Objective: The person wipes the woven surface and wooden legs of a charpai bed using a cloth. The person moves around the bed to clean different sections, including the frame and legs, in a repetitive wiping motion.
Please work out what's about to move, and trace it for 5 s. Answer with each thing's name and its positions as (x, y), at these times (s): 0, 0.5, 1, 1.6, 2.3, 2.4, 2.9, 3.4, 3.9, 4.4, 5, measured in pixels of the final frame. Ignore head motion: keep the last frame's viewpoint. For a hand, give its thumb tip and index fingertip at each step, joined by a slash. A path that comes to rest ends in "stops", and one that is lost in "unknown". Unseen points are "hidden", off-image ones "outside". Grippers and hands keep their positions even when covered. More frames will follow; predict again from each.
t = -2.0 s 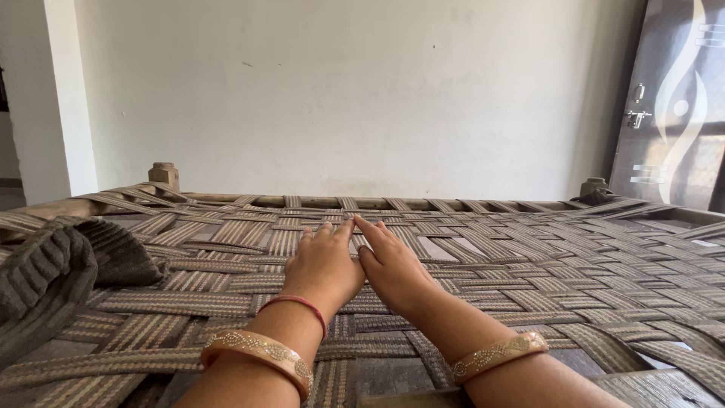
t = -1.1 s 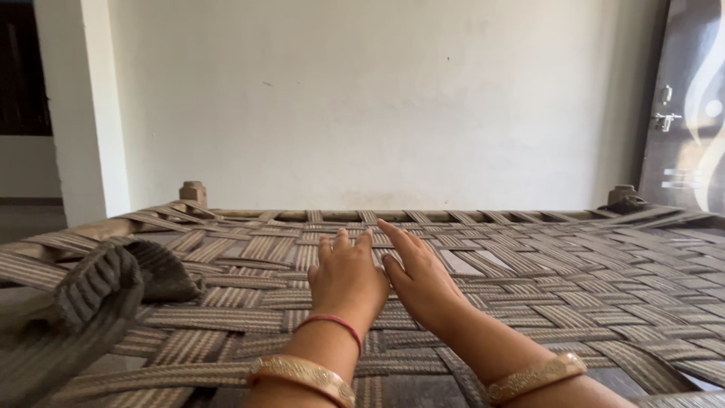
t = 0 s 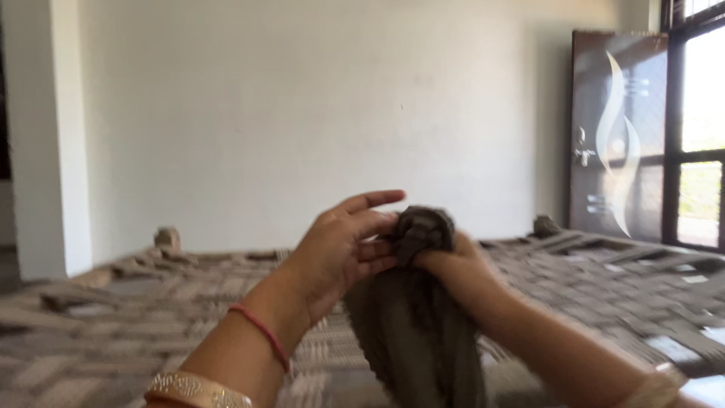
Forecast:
dark grey ribbed cloth: (419, 300) outside outside (521, 380) (620, 405) (660, 365) outside (723, 317) (609, 394) outside (591, 393)
left hand: (382, 224)/(399, 210) (343, 365)/(350, 361) (316, 318)/(322, 330) (283, 313)/(305, 322) (445, 332)/(443, 342) (478, 330)/(471, 338) (509, 321)/(497, 345) (545, 350)/(521, 362) (530, 334)/(511, 365) (532, 348)/(511, 369) (513, 335)/(514, 339)
right hand: (418, 257)/(407, 247) outside/(460, 386) (471, 362)/(468, 357) (554, 310)/(547, 315) (639, 373)/(631, 369) (684, 317)/(683, 307) (593, 406)/(590, 375) outside outside/(590, 369) outside outside/(588, 389)

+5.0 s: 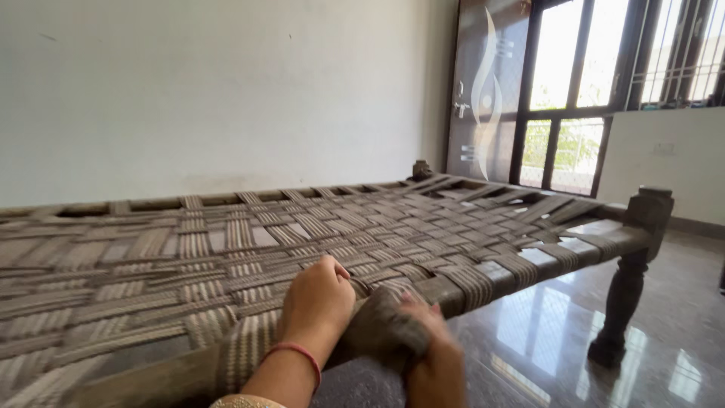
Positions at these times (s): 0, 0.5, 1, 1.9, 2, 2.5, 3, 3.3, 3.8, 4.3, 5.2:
dark grey ribbed cloth: (385, 329) (348, 317) outside outside outside outside (310, 348) (381, 308) outside outside outside
left hand: (338, 278)/(342, 282) (34, 355)/(35, 357) outside outside outside outside outside (60, 348)/(50, 361) outside outside outside
right hand: (411, 337)/(401, 320) (366, 281)/(366, 272) outside outside outside outside (324, 323)/(322, 285) (394, 278)/(395, 268) outside/(60, 380) (12, 381)/(16, 380) outside

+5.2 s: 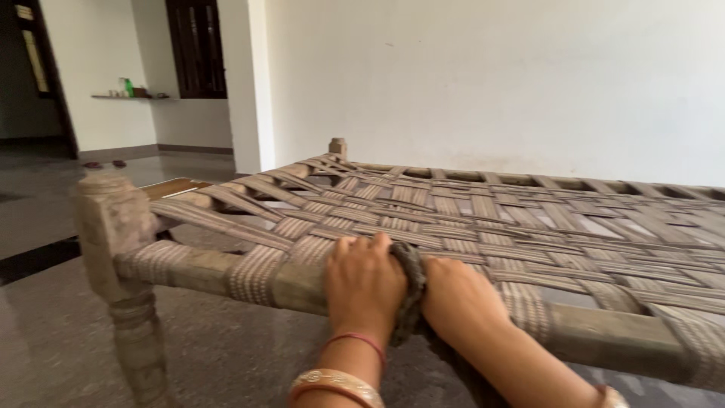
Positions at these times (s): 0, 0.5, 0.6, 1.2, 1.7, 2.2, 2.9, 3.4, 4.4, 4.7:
dark grey ribbed cloth: (410, 292) (364, 299) (314, 298) (166, 279) (193, 261) (170, 238) (78, 219) (131, 209) (35, 174) (125, 213)
left hand: (387, 252)/(383, 251) (345, 267)/(341, 252) (267, 270)/(262, 247) (159, 274)/(161, 256) (184, 228)/(197, 208) (148, 250)/(152, 244) (48, 233)/(50, 190) (110, 181)/(110, 169) (13, 194)/(21, 164) (116, 183)/(109, 180)
right hand: (438, 288)/(431, 280) (396, 287)/(387, 267) (351, 287)/(347, 274) (190, 263)/(197, 249) (171, 200)/(161, 196) (171, 235)/(205, 219) (139, 271)/(158, 231) (122, 264)/(174, 214) (91, 297)/(124, 197) (99, 294)/(135, 200)

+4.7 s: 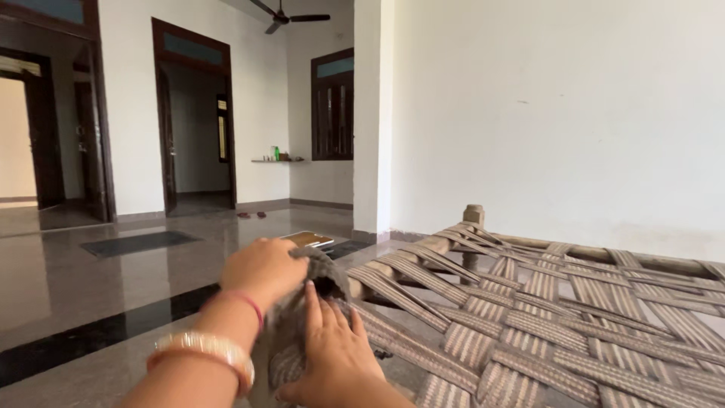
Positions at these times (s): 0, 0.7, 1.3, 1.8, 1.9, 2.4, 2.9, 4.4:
dark grey ribbed cloth: (304, 292) (234, 332) (259, 283) (247, 253) (249, 245) (243, 275) (183, 256) (240, 314)
left hand: (302, 261)/(293, 255) (241, 360)/(233, 374) (271, 349)/(282, 306) (298, 278)/(304, 259) (301, 283)/(302, 262) (287, 344)/(296, 312) (280, 264)/(271, 258) (253, 360)/(249, 323)
right hand: (279, 396)/(319, 282) (278, 392)/(317, 276) (297, 328)/(300, 303) (296, 291)/(337, 238) (291, 295)/(331, 239) (283, 293)/(319, 256) (289, 283)/(316, 245) (282, 327)/(289, 272)

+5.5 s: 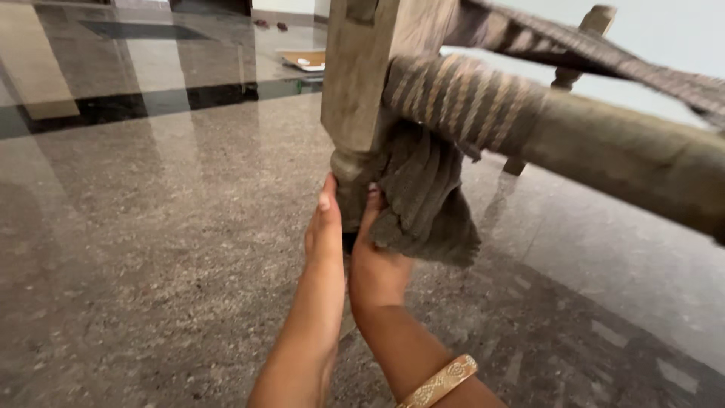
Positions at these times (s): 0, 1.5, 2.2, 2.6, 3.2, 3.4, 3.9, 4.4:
dark grey ribbed cloth: (421, 198) (407, 191) (360, 320) (386, 298) (294, 244) (299, 274) (342, 328) (423, 223)
left hand: (337, 189)/(346, 175) (330, 191)/(329, 178) (299, 201)/(320, 194) (327, 205)/(337, 202) (242, 232)/(248, 234) (252, 239)/(254, 239) (329, 235)/(346, 241) (330, 203)/(353, 199)
right hand: (369, 209)/(387, 198) (396, 197)/(404, 183) (366, 300)/(371, 323) (349, 302)/(355, 312) (316, 309)/(331, 283) (308, 329)/(310, 299) (345, 385)/(336, 367) (415, 233)/(409, 220)

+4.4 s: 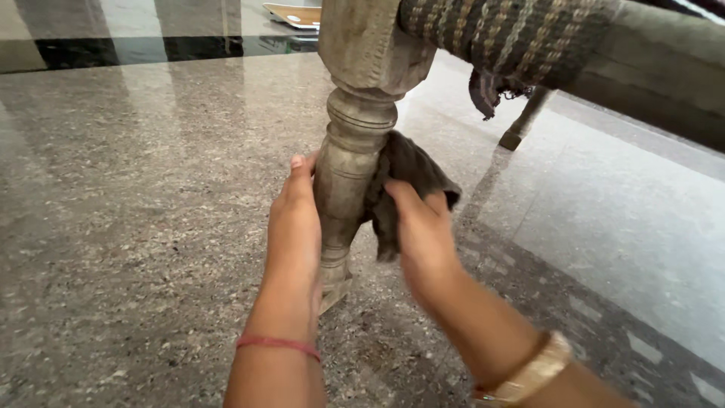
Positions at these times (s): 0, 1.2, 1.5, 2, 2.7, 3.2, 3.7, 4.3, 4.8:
dark grey ribbed cloth: (406, 181) (338, 201) outside outside outside outside outside outside outside
left hand: (298, 157)/(327, 155) (229, 90)/(283, 83) (188, 65)/(258, 59) (184, 33)/(201, 18) outside outside outside outside outside
right hand: (397, 193)/(390, 179) (312, 236)/(310, 189) (303, 70)/(312, 40) (223, 106)/(218, 74) outside outside outside outside outside

